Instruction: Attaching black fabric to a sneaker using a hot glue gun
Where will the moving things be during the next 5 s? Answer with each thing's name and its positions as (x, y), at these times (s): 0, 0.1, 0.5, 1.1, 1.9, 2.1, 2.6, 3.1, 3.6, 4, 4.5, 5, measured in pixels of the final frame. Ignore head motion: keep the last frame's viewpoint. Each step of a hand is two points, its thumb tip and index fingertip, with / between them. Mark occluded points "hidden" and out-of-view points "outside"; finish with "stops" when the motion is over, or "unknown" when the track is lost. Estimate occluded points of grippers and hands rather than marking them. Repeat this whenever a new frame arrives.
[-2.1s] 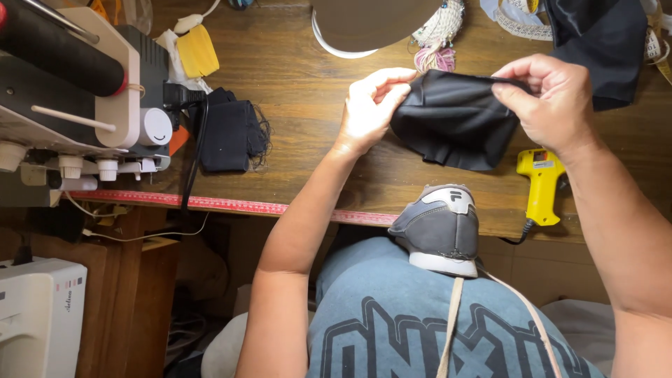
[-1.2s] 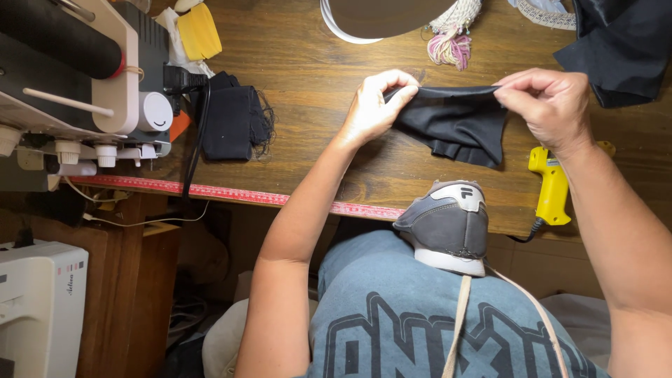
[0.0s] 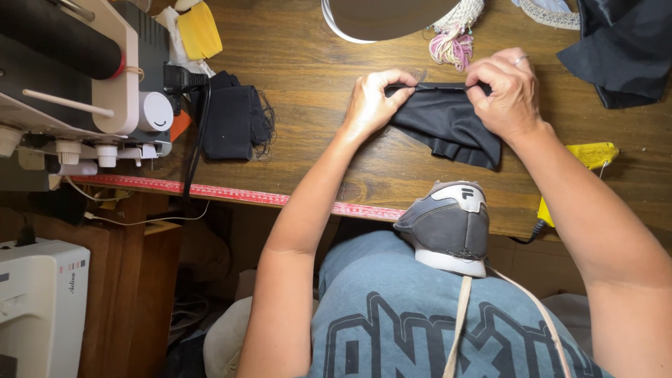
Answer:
black satin fabric piece: (449, 122) (448, 122) (450, 122) (450, 122) (464, 134) (465, 139) (459, 171) (457, 192) (460, 203) stops
left hand: (409, 90)/(413, 84) (403, 94)/(413, 87) (418, 93)/(411, 92) (415, 81)/(411, 89) (442, 109)/(441, 115) (445, 128)/(441, 133) (444, 202)/(448, 193) (430, 225)/(450, 228) (428, 238)/(444, 242) (426, 251)/(442, 254) (430, 256)/(441, 260) (435, 250)/(440, 255)
right hand: (473, 80)/(471, 87) (476, 80)/(466, 87) (455, 90)/(468, 85) (461, 84)/(464, 81) (483, 117)/(486, 110) (490, 138)/(491, 132) (523, 216)/(507, 201) (517, 242)/(502, 234) (500, 257)/(495, 253) (502, 262)/(497, 262) (506, 266)/(495, 268) (504, 259)/(496, 261)

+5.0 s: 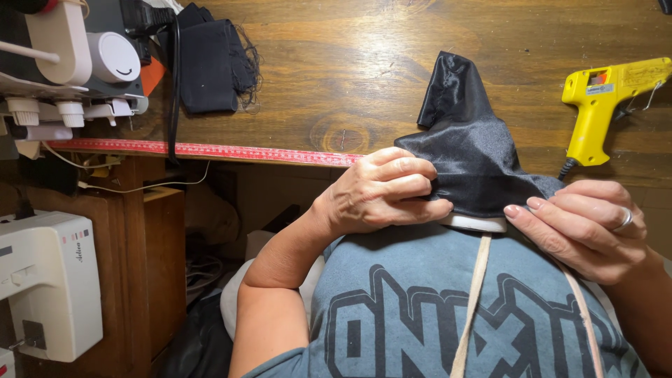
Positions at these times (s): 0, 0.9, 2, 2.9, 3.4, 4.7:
left hand: (440, 202)/(446, 207) (438, 210)/(445, 211) (464, 213)/(447, 212) (464, 209)/(435, 205) (459, 208)/(428, 204) (448, 213)/(466, 219)
right hand: (522, 208)/(512, 210) (530, 234)/(509, 214) (535, 231)/(511, 215) (486, 219)/(514, 221) (495, 215)/(516, 211) (533, 225)/(524, 223)

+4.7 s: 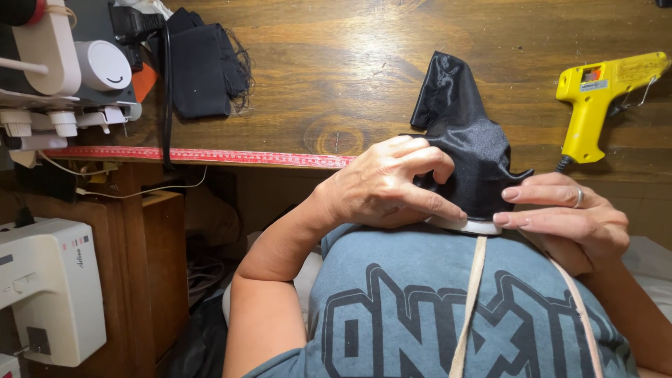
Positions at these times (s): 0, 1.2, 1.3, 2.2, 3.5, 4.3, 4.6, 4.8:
black satin fabric piece: (464, 143) (470, 141) (470, 142) (471, 141) (420, 150) (372, 132) (379, 129) (380, 130)
gray Fila sneaker: (472, 224) (471, 218) (466, 219) (474, 220) (412, 199) (376, 175) (379, 179) (381, 186)
left hand: (446, 215)/(464, 220) (449, 213)/(457, 177) (448, 210)/(457, 179) (457, 209)/(465, 214) (391, 121)/(402, 123) (331, 192)/(336, 147) (358, 194)/(341, 151) (360, 190)/(353, 161)
right hand: (531, 224)/(523, 222) (523, 232)/(483, 213) (517, 236)/(478, 214) (549, 225)/(537, 213) (449, 201)/(448, 151) (425, 201)/(456, 142) (411, 187)/(410, 166) (413, 186)/(413, 164)

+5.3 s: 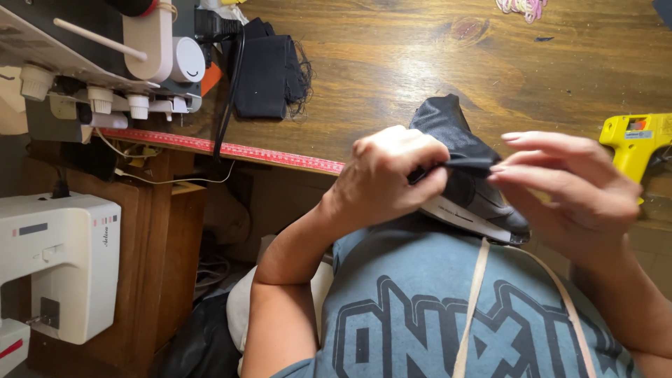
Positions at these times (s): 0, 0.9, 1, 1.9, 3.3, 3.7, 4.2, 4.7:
black satin fabric piece: (452, 142) (447, 132) (445, 132) (441, 132) (444, 134) (445, 132) (442, 135) (442, 137)
yellow hot glue gun: (638, 139) (628, 192) (586, 213) (522, 204) (533, 222) (535, 217) (603, 180) (603, 140)
left hand: (442, 168)/(439, 167) (420, 160)/(412, 165) (417, 160)/(413, 165) (413, 156)/(413, 164) (414, 156)/(414, 164) (413, 155)/(413, 164) (415, 157)/(413, 166) (423, 162)/(423, 165)
right hand: (499, 177)/(507, 169) (633, 225)/(598, 209) (571, 246)/(543, 225) (513, 232)/(519, 241) (519, 247)/(516, 237) (520, 243)/(521, 233) (571, 208)/(607, 188) (586, 166)/(628, 147)

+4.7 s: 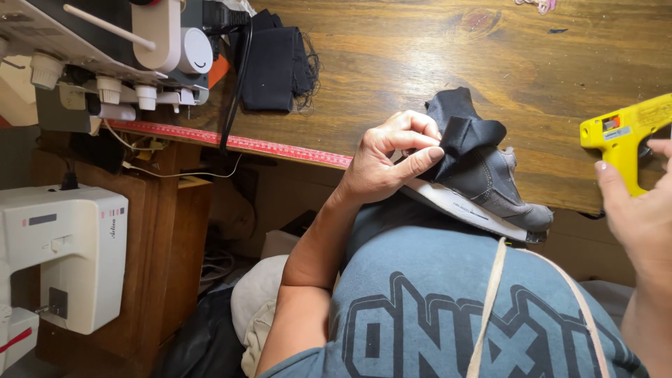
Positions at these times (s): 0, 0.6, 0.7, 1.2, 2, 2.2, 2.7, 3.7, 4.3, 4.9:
black satin fabric piece: (460, 128) (465, 130) (462, 131) (471, 139) stops
gray Fila sneaker: (483, 191) (483, 191) (483, 191) (483, 191) (489, 198) (488, 198) (483, 201) (479, 201) (483, 206) (477, 199)
left hand: (439, 154)/(439, 157) (452, 155)/(452, 154) (452, 154)/(453, 154) (451, 208)/(448, 173) (456, 204)/(455, 176) (456, 204)/(455, 173) (457, 201)/(467, 180) (457, 195)/(462, 188) (470, 204)/(474, 194) (452, 205)/(449, 161)
right hand: (606, 162)/(650, 143) (481, 144)/(444, 115) (485, 142)/(461, 131) (511, 153)/(499, 158) (521, 195)/(505, 185) (521, 198)/(501, 187) (513, 205)/(494, 192) (491, 208)/(485, 197) (504, 212)/(488, 198) (501, 202)/(486, 199)

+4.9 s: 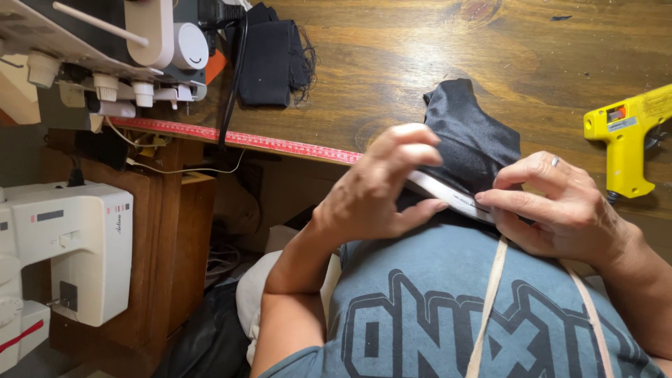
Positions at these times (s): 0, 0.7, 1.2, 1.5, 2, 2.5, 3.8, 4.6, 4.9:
black satin fabric piece: (465, 136) (460, 135) (465, 135) (464, 133) (468, 135) (470, 133) (468, 128) (475, 132) (464, 115)
gray Fila sneaker: (467, 197) (463, 196) (473, 196) (472, 195) (482, 197) (480, 199) (491, 198) (506, 198) (510, 205)
yellow hot glue gun: (627, 127) (627, 127) (627, 127) (627, 127) (627, 127) (627, 127) (627, 127) (647, 126) (664, 229)
left hand: (444, 203)/(439, 159) (430, 196)/(430, 177) (433, 192)/(440, 177) (433, 185)/(440, 174) (452, 206)/(447, 174) (457, 198)/(458, 177) (460, 203)/(468, 184) (474, 207)/(477, 172) (496, 174)/(495, 184)
right hand: (494, 200)/(480, 196) (484, 203)/(457, 186) (509, 209)/(503, 191) (492, 205)/(490, 188) (510, 200)/(520, 191) (491, 196)/(486, 185) (484, 173)/(507, 131) (611, 161)/(668, 136) (623, 238)/(622, 216)

